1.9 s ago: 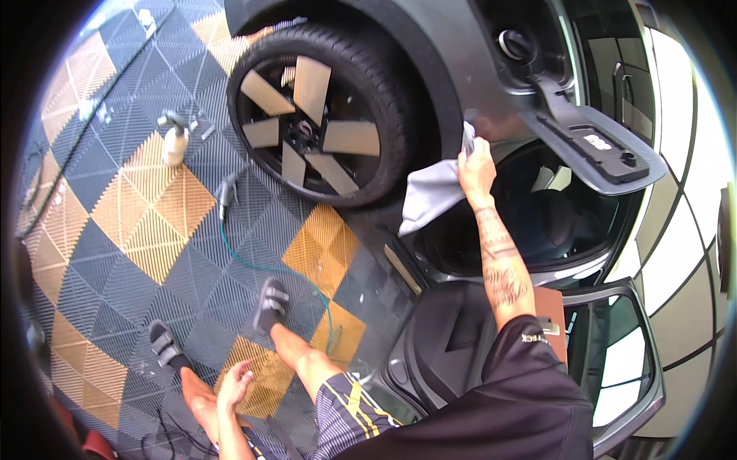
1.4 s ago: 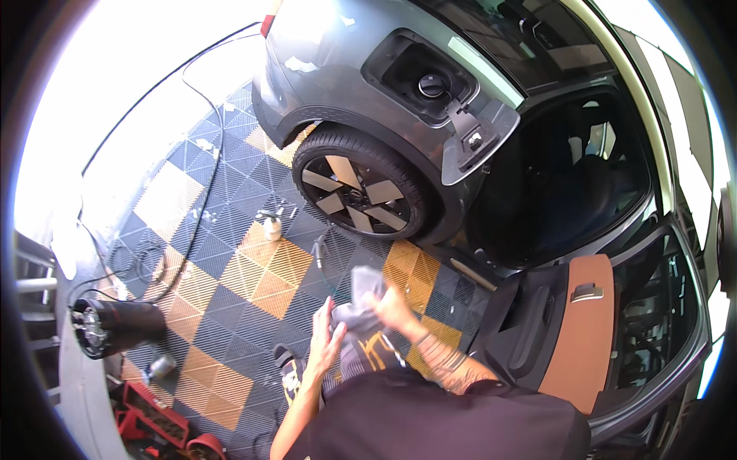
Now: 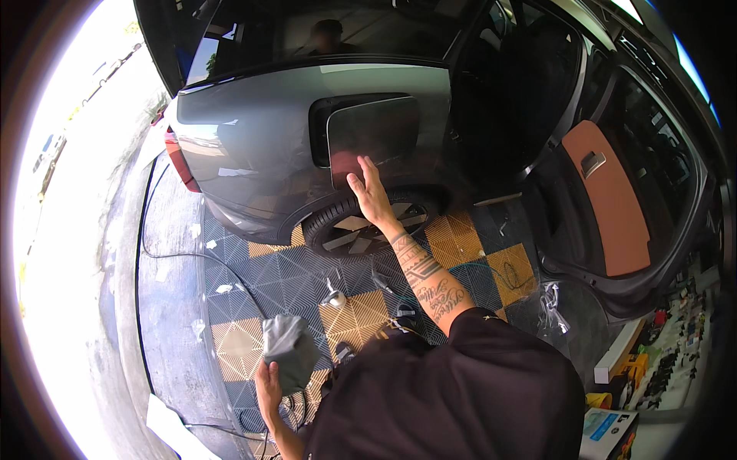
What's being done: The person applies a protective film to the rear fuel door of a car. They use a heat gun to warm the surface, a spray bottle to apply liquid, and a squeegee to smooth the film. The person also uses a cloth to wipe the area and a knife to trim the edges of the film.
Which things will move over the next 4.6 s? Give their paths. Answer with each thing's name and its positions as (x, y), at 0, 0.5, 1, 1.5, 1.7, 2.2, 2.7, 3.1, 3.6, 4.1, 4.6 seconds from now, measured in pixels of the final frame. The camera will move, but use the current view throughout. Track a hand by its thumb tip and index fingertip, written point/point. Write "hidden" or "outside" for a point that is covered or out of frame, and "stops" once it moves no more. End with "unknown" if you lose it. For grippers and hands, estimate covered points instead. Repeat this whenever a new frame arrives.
grey microfiber cloth: (290, 348) (301, 362) (340, 391) (394, 343) (375, 344) (319, 304) (362, 272) (427, 243) (461, 251) (459, 232) (428, 236)
grey car fuel door: (373, 139) (364, 130) (383, 145) (437, 171) (370, 142) (361, 133) (370, 121) stops
left hand: (274, 362)/(274, 363) (278, 370)/(277, 371) (342, 391)/(345, 391) (388, 352)/(390, 350) (365, 333)/(368, 339) (307, 284)/(310, 289) (346, 238)/(355, 234) (436, 213)/(437, 227) (484, 207)/(478, 224) (481, 217)/(469, 224) (433, 192)/(422, 198)
right hand: (351, 176)/(363, 156) (329, 166)/(336, 138) (352, 282)/(351, 262) (469, 165)/(447, 147) (371, 189)/(360, 161) (334, 159)/(322, 136) (394, 248)/(383, 262) (481, 232)/(472, 231) (495, 229)/(485, 214) (482, 207)/(474, 204) (448, 219)/(437, 217)

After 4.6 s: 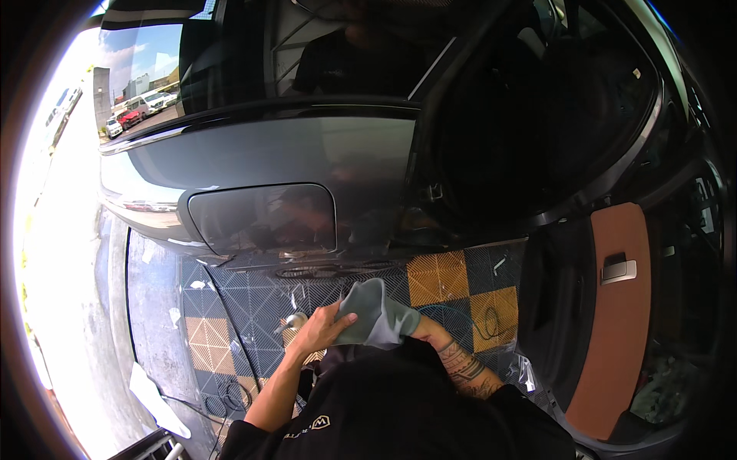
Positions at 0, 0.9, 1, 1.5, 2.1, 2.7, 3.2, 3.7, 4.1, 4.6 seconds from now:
grey microfiber cloth: (375, 314) outside outside (376, 443) (341, 360) hidden hidden (333, 390) hidden hidden
left hand: (356, 316)/(349, 309) (401, 433)/(391, 439) (411, 434)/(401, 443) (444, 400)/(420, 411) (438, 310)/(373, 302) (411, 393)/(390, 383) (358, 379)/(352, 380) (311, 373)/(309, 370) (344, 258)/(346, 248) (401, 156)/(408, 145)
right hand: (386, 327)/(377, 316) (436, 263)/(442, 261) (434, 262)/(439, 261) (435, 277)/(421, 279) (431, 271)/(415, 276) (445, 163)/(440, 162) (416, 158)/(419, 142) (432, 167)/(435, 164) (424, 161)/(429, 159) (415, 155)/(420, 146)

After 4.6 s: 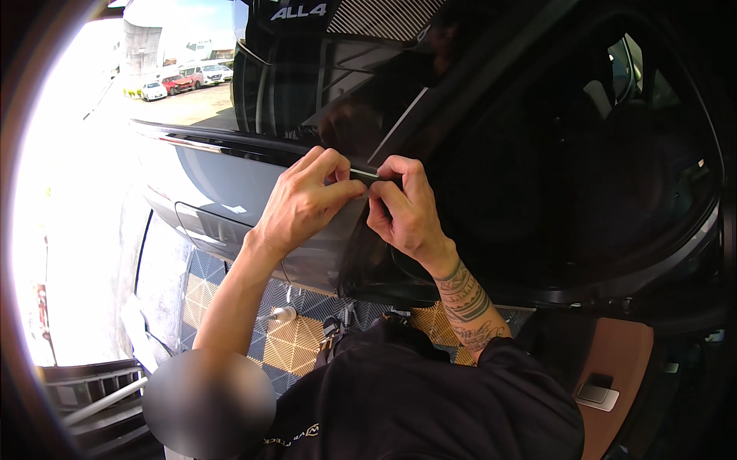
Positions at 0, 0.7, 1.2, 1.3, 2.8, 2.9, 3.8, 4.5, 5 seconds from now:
left hand: (350, 198)/(358, 187) (370, 211)/(372, 197) (353, 197)/(355, 188) (345, 194)/(347, 183) (314, 187)/(326, 173) (316, 188)/(327, 175) (330, 201)/(333, 187) (292, 178)/(299, 164) (284, 189)/(292, 168)
right hand: (373, 198)/(376, 190) (388, 212)/(390, 207) (374, 204)/(379, 192) (374, 204)/(378, 193) (355, 198)/(360, 194) (355, 197)/(360, 194) (351, 201)/(351, 188) (326, 181)/(327, 168) (317, 182)/(318, 169)

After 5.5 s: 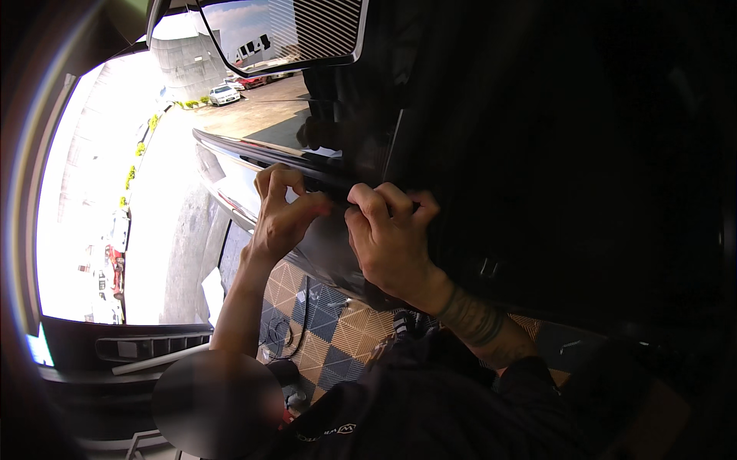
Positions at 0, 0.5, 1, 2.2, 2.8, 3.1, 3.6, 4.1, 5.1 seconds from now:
left hand: (323, 212)/(325, 206) (342, 218)/(343, 210) (327, 221)/(322, 204) (309, 223)/(314, 203) (307, 201)/(307, 186) (316, 192)/(314, 190) (322, 200)/(317, 188) (326, 199)/(328, 197) (322, 203)/(316, 191)
right hand: (353, 224)/(353, 213) (368, 233)/(364, 221) (355, 231)/(353, 225) (336, 229)/(339, 214) (334, 212)/(335, 200) (342, 214)/(342, 205) (326, 204)/(329, 193) (337, 205)/(341, 201) (330, 202)/(332, 200)

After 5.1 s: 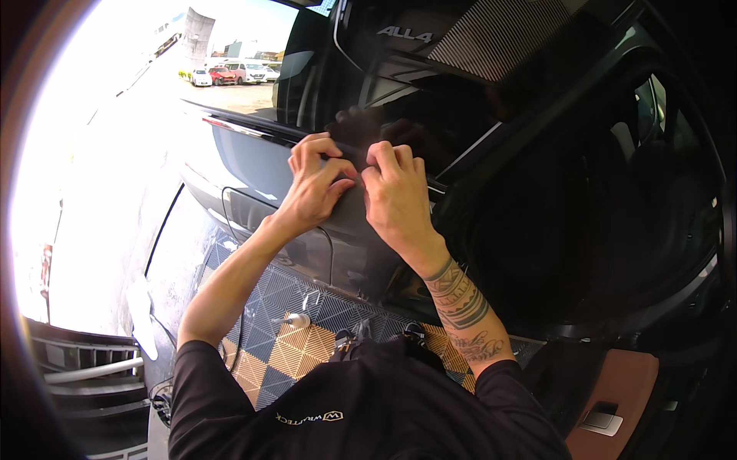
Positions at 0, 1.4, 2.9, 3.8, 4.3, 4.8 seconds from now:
silver spray bottle with yellow label: (234, 424) (234, 424) (234, 424) (234, 424) (238, 419) (275, 454)
left hand: (345, 184)/(347, 169) (329, 174)/(329, 167) (423, 132)/(409, 96) (282, 338)/(293, 329) (181, 323)/(186, 313) (211, 273)/(217, 265)
right hand: (368, 179)/(370, 178) (345, 174)/(348, 168) (262, 411)/(261, 409) (226, 411)/(225, 408) (240, 424)/(242, 425) (279, 451)/outside

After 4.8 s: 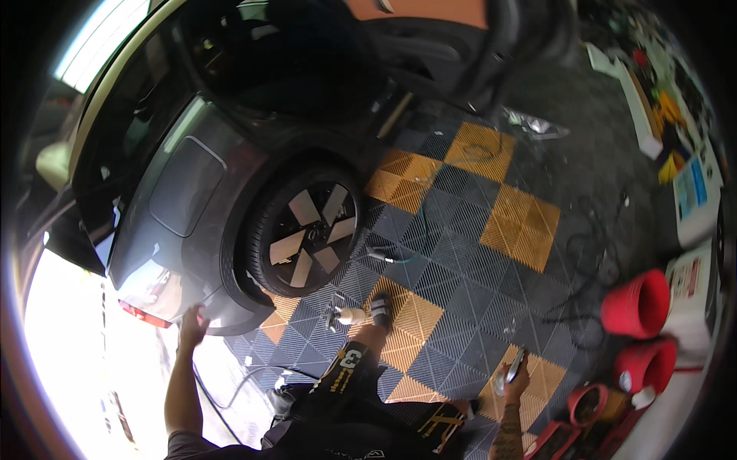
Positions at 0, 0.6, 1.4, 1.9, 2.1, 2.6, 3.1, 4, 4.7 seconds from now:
silver spray bottle with yellow label: (508, 375) (447, 222) (270, 62) (227, 71) stops
left hand: (203, 322)/(197, 308) (185, 117)/(182, 110) (188, 121)/(186, 111) (195, 119)/(193, 108) (188, 126)/(187, 117) (171, 144)/(171, 136) (175, 142)/(172, 134) (179, 140)/(178, 130) (174, 152)/(169, 140)
right hand: (504, 369)/(527, 352) (435, 209)/(437, 182) (265, 62)/(251, 67) (217, 73)/(206, 91) (214, 80)/(205, 95) (205, 87)/(200, 97) (204, 87)/(197, 99) (207, 84)/(201, 98) (209, 84)/(202, 98)

